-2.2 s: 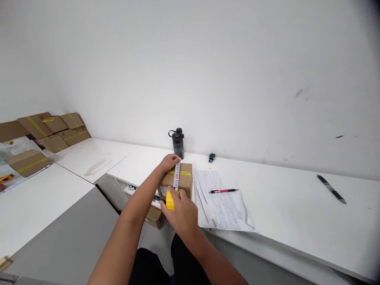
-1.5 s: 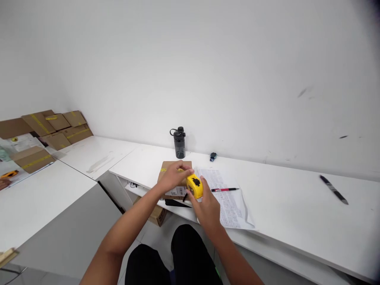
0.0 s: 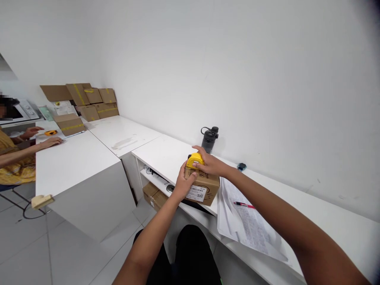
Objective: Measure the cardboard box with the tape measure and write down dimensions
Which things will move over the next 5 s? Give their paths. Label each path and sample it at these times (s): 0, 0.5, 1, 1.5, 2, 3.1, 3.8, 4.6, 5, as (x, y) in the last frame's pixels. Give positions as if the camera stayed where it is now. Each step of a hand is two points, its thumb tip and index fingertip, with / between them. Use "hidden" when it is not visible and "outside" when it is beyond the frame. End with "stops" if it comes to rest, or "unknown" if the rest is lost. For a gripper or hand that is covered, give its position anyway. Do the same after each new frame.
yellow tape measure: (195, 161) (195, 162) (195, 163) (196, 164) (231, 172) (237, 180) (202, 160) (265, 220) (280, 270)
small cardboard box with yellow tape and label: (202, 185) (203, 186) (204, 185) (203, 186) (205, 181) (206, 181) (204, 185) (203, 171) (203, 171)
left hand: (194, 172)/(188, 161) (195, 173)/(186, 161) (193, 172)/(188, 161) (192, 172)/(190, 162) (196, 169)/(195, 162) (196, 169)/(196, 161) (195, 168)/(192, 157) (267, 220)/(257, 211) outside/(279, 261)
right hand: (194, 164)/(192, 148) (194, 165)/(191, 149) (195, 166)/(188, 156) (198, 167)/(190, 157) (231, 175)/(222, 165) (236, 183)/(231, 167) (204, 165)/(203, 151) (295, 212)/(269, 197) (263, 206)/(261, 202)

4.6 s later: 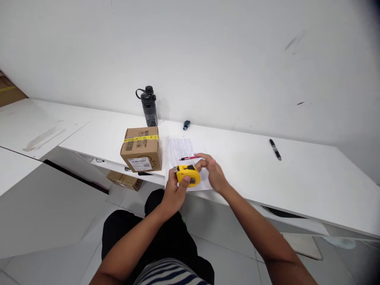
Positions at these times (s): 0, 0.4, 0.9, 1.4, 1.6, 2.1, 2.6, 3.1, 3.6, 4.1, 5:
yellow tape measure: (188, 176) (207, 202) (206, 193) (207, 196) (208, 195) (208, 195) (206, 198) (206, 198) (206, 198) (206, 197) (147, 161)
red and black pen: (190, 158) (189, 156) (192, 156) (194, 153) (212, 159) (213, 167) (213, 167) (214, 166) (214, 166) (215, 164) (170, 175)
left hand: (187, 176)/(184, 169) (212, 209)/(207, 196) (209, 200)/(207, 187) (208, 200)/(208, 188) (209, 200)/(209, 188) (207, 201)/(209, 188) (205, 203)/(208, 192) (205, 203)/(207, 192) (205, 202)/(207, 192) (206, 202)/(208, 192) (139, 166)/(134, 154)
right hand: (206, 160)/(194, 153) (197, 159)/(197, 156) (202, 155)/(199, 155) (203, 156)/(198, 155) (201, 164)/(199, 155) (201, 163)/(206, 173) (201, 163)/(205, 173) (202, 162)/(203, 172) (202, 163)/(205, 173) (204, 161)/(205, 172) (146, 172)/(149, 153)

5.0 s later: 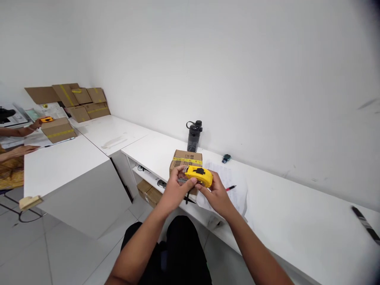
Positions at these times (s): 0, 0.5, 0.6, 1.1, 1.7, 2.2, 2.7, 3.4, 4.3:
yellow tape measure: (199, 176) (222, 160) (220, 162) (212, 158) (187, 186) (190, 175) (214, 179) (163, 157) (201, 164)
small cardboard box with yellow tape and label: (186, 168) (186, 168) (186, 168) (186, 168) (186, 168) (186, 168) (182, 168) (180, 178) (179, 174)
left hand: (195, 177)/(188, 167) (167, 148)/(163, 154) (171, 151)/(166, 157) (177, 156)/(172, 163) (191, 146)/(187, 150) (188, 142)/(187, 147) (180, 178)/(179, 156) (165, 167)/(160, 159) (165, 168)/(164, 159)
right hand: (197, 185)/(201, 170) (223, 165)/(224, 152) (221, 166)/(221, 153) (217, 161)/(215, 148) (180, 185)/(184, 169) (184, 178)/(193, 164) (208, 182)/(221, 178) (161, 160)/(162, 154) (201, 170)/(201, 162)

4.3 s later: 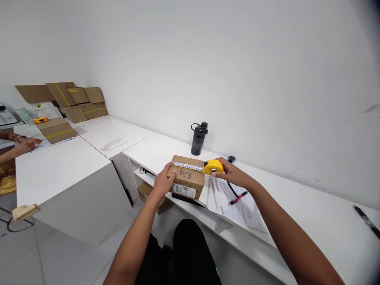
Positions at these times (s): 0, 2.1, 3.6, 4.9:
yellow tape measure: (214, 167) (235, 224) (259, 251) (259, 251)
small cardboard box with yellow tape and label: (188, 177) (191, 166) stops
red and black pen: (238, 198) (238, 198) (287, 229) (279, 217)
left hand: (175, 171)/(173, 162) (234, 226)/(231, 219) (256, 254)/(256, 242) (255, 254)/(254, 242)

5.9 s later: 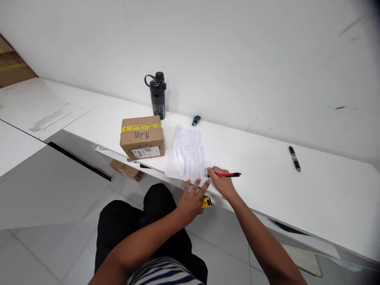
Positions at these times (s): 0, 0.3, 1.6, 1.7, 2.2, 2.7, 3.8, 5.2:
yellow tape measure: (205, 203) (206, 203) (170, 221) (168, 201) (128, 142) (151, 145) (162, 124) (149, 163)
red and black pen: (224, 175) (226, 176) (188, 171) stops
left hand: (202, 205)/(203, 197) (202, 205)/(204, 196) (176, 258)/(173, 210) (163, 230)/(162, 190) (111, 148)/(118, 140) (109, 147)/(110, 152) (118, 130)/(117, 137) (121, 108)/(122, 115)
right hand: (207, 169)/(213, 179) (209, 168)/(215, 179) (212, 212)/(199, 182) (182, 220)/(173, 183) (133, 152)/(132, 138) (157, 149)/(157, 129) (167, 127)/(167, 113) (142, 168)/(146, 152)

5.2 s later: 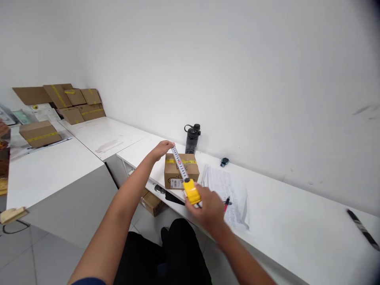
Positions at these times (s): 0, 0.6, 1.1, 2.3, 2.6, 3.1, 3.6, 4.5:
yellow tape measure: (192, 192) (181, 180) (211, 219) (181, 171) (211, 158) (201, 162) (217, 192) (252, 259)
red and black pen: (226, 205) (226, 205) (226, 205) (226, 205) (226, 205) (226, 205) (226, 205) (250, 203)
left hand: (174, 144)/(173, 149) (181, 150)/(179, 154) (208, 190)/(203, 173) (170, 165)/(167, 170) (164, 156)/(158, 159) (169, 161)/(164, 165) (187, 230)/(187, 218) (258, 270)/(249, 251)
right hand: (189, 193)/(193, 181) (176, 182)/(183, 170) (204, 221)/(211, 206) (181, 179)/(180, 165) (209, 163)/(210, 154) (202, 168)/(202, 158) unknown

